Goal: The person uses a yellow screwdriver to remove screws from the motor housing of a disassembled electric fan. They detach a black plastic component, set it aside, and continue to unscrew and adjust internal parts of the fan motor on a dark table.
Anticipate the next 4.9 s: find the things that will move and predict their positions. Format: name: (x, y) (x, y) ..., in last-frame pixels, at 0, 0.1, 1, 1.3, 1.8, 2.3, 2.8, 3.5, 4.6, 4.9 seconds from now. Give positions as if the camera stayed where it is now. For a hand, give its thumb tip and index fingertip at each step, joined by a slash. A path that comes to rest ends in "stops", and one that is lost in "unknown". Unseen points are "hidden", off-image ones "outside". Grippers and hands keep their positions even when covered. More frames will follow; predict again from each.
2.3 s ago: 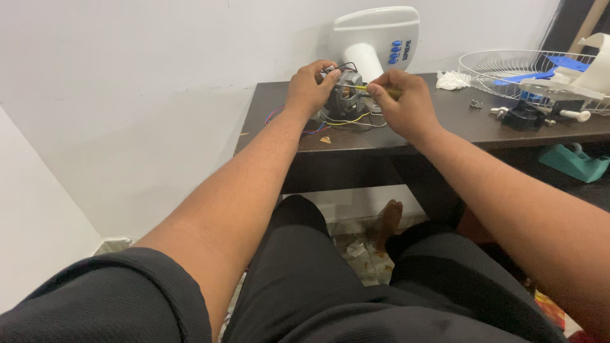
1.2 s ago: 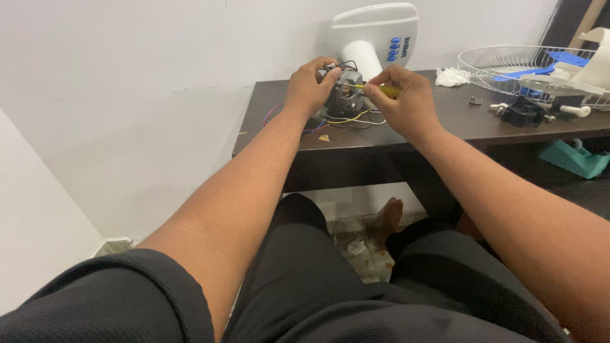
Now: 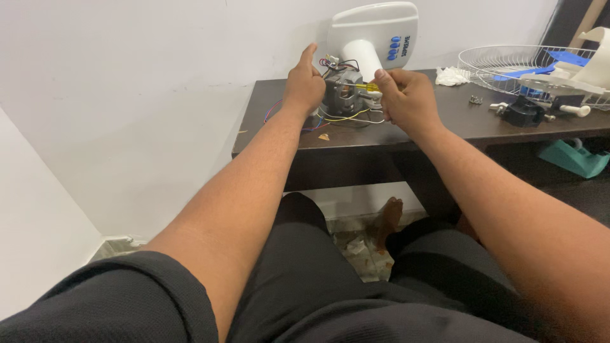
left hand: (313, 79)/(316, 50) (317, 80)/(318, 54) (339, 93)/(326, 83) (345, 93)/(327, 84) (345, 92)/(325, 86) (342, 93)/(324, 86) (342, 94)/(324, 86) (343, 94)/(324, 87) (346, 93)/(324, 84) (340, 91)/(324, 84)
right hand: (377, 75)/(372, 88) (375, 76)/(371, 89) (362, 81)/(363, 79) (367, 77)/(368, 84) (361, 86)/(363, 85) (361, 91)/(361, 84) (364, 87)/(363, 82) (368, 84)/(365, 89) (382, 94)/(391, 92) (347, 86)/(352, 81)

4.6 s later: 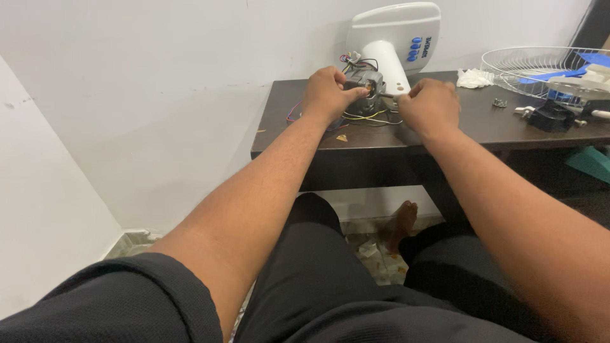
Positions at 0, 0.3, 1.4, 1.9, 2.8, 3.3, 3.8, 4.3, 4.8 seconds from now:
left hand: (365, 95)/(343, 86) (358, 93)/(343, 85) (342, 89)/(345, 84) stops
right hand: (401, 97)/(411, 94) (366, 87)/(371, 83) (375, 86)/(372, 84) (377, 89)/(368, 86) (366, 88)/(374, 87) (367, 88)/(373, 85) (365, 84)/(376, 86) (364, 88)/(375, 87) (364, 92)/(374, 89)

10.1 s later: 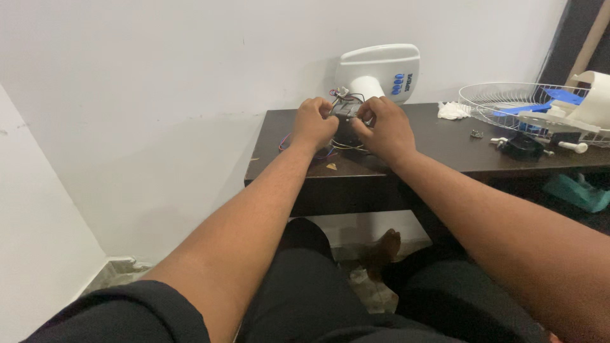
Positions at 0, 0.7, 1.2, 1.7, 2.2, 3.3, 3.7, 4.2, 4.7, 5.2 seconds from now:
long metal screw: (350, 118) (352, 117) (351, 117) (353, 116) (352, 117) (357, 116) (388, 106) (427, 126) (474, 149) (474, 149)
left hand: (332, 118)/(329, 108) (346, 113)/(331, 112) stops
right hand: (355, 122)/(363, 117) (356, 122)/(363, 117) (355, 120)/(365, 117) (355, 116)/(365, 116) (355, 117)/(363, 117) (364, 116)/(370, 116) (397, 104)/(399, 106) (465, 143)/(470, 139) (404, 43)/(406, 44) (378, 26)/(384, 28)

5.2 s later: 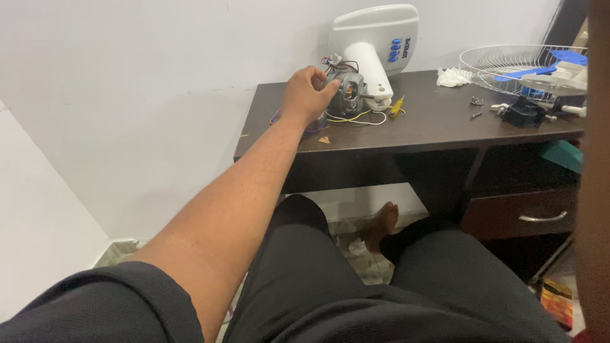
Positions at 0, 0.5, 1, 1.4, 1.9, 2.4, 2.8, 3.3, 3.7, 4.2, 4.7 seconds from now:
yellow screwdriver: (396, 108) (396, 108) (396, 108) (395, 98) (418, 67) (387, 65) (387, 67) (385, 68) (387, 72) (387, 79) (388, 81)
left hand: (337, 82)/(323, 81) (337, 78)/(322, 75) (342, 79)/(324, 58) (373, 71)/(351, 39) (357, 63)/(335, 61) (344, 60)/(340, 65) (347, 62)/(341, 77) (343, 62)/(337, 68) (345, 65)/(344, 76) (361, 68)/(341, 78) (366, 93)/(340, 74)
right hand: outside outside (403, 31)/(415, 30) (378, 105)/(399, 87) (412, 76)/(424, 66) (382, 58)/(382, 64) (385, 58)/(386, 66) (383, 59)/(385, 69) (381, 62)/(382, 72) (382, 72)/(388, 78) (381, 83)/(386, 81)

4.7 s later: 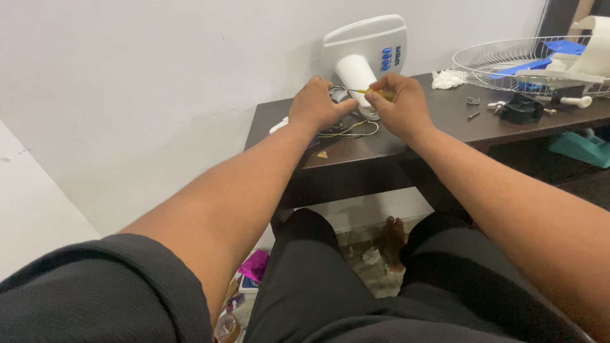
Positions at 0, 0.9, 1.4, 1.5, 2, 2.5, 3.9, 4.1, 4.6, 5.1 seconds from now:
right hand: (368, 94)/(374, 91) (371, 102)/(366, 92) (367, 96)/(380, 92) (369, 93)/(375, 94) (368, 94)/(373, 85) (383, 76)/(374, 93) (373, 89)/(376, 102) (368, 98)/(370, 91) (365, 99)/(364, 91) (372, 92)/(371, 92)

